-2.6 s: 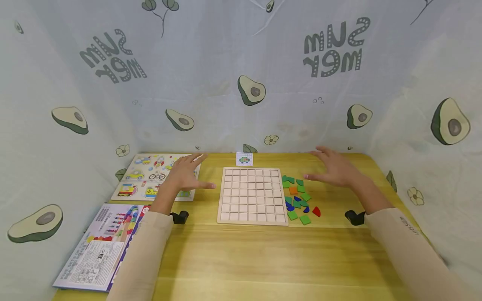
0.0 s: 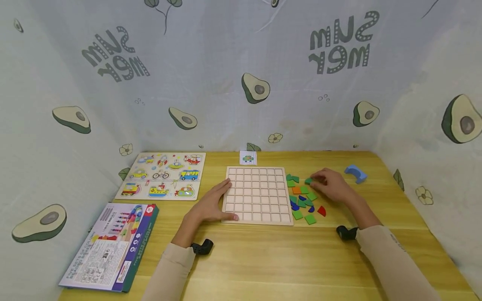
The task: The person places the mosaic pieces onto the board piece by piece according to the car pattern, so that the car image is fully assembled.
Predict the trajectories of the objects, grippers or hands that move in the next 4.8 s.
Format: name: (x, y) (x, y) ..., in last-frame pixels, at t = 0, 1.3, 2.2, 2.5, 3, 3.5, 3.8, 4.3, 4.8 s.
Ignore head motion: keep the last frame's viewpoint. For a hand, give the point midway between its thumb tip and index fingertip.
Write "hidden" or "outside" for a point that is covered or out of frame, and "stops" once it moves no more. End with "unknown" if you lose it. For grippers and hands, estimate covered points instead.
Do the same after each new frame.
dark green quarter-circle piece: (308, 181) (256, 180) (248, 184) stops
right hand: (320, 182) (267, 182) (258, 184) (258, 184) (259, 183) (272, 182) (289, 183) (312, 189) (317, 190)

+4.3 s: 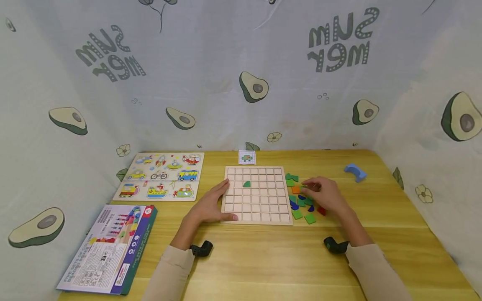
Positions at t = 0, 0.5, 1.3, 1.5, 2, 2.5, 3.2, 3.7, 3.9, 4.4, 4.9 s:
light green square piece: (304, 190) (304, 188) (305, 187) (306, 186) (297, 184) (278, 182) (260, 183) (255, 183) stops
right hand: (311, 189) (317, 189) (317, 190) (317, 189) (307, 186) (290, 184) (270, 185) (265, 184) (264, 184) (264, 185) (273, 183)

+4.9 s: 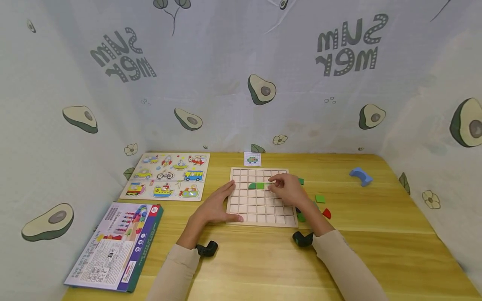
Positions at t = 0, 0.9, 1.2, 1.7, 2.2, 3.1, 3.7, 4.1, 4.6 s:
dark green quarter-circle piece: (294, 179) (294, 179) (293, 179) (297, 180) (300, 181) (290, 182) (277, 185) (270, 184) (268, 186)
right hand: (278, 185) (304, 181) (304, 179) (310, 181) (310, 184) (300, 185) (286, 187) (279, 187) (276, 188)

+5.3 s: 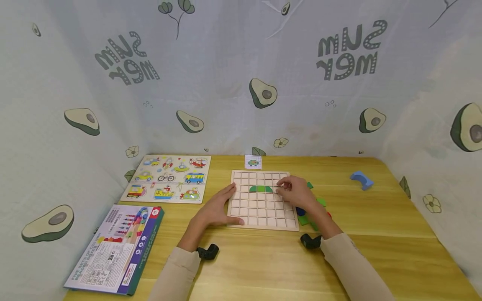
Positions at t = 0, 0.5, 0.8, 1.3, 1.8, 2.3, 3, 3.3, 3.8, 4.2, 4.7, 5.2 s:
dark green quarter-circle piece: (310, 186) (310, 186) (310, 186) (309, 186) (308, 186) (296, 185) (269, 188) (256, 188) (247, 193) (245, 194) stops
right hand: (286, 189) (303, 188) (314, 187) (319, 187) (319, 187) (308, 187) (280, 190) (268, 191) (257, 194) stops

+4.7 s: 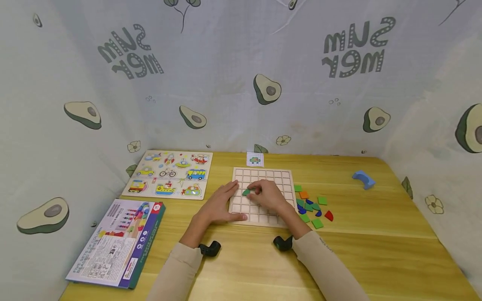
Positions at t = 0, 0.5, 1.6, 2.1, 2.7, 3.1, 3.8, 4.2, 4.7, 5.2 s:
light green square piece: (322, 201) (322, 201) hidden (323, 200) (324, 199) (319, 195) (292, 190) (272, 189) (259, 191) (255, 192)
right hand: (256, 193) (258, 193) (318, 194) (335, 200) (334, 202) (330, 197) (302, 193) (282, 192) (269, 194) (265, 194)

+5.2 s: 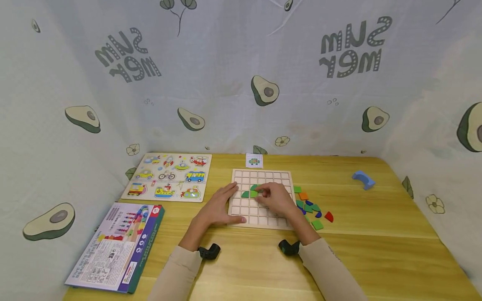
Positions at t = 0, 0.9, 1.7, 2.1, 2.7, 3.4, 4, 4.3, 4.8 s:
orange square piece: (303, 196) (303, 196) hidden hidden (310, 194) (311, 193) (307, 190) (300, 189) (280, 191)
right hand: (264, 196) (266, 194) (296, 191) (310, 192) (322, 192) (322, 195) (319, 193) (312, 192) (291, 194)

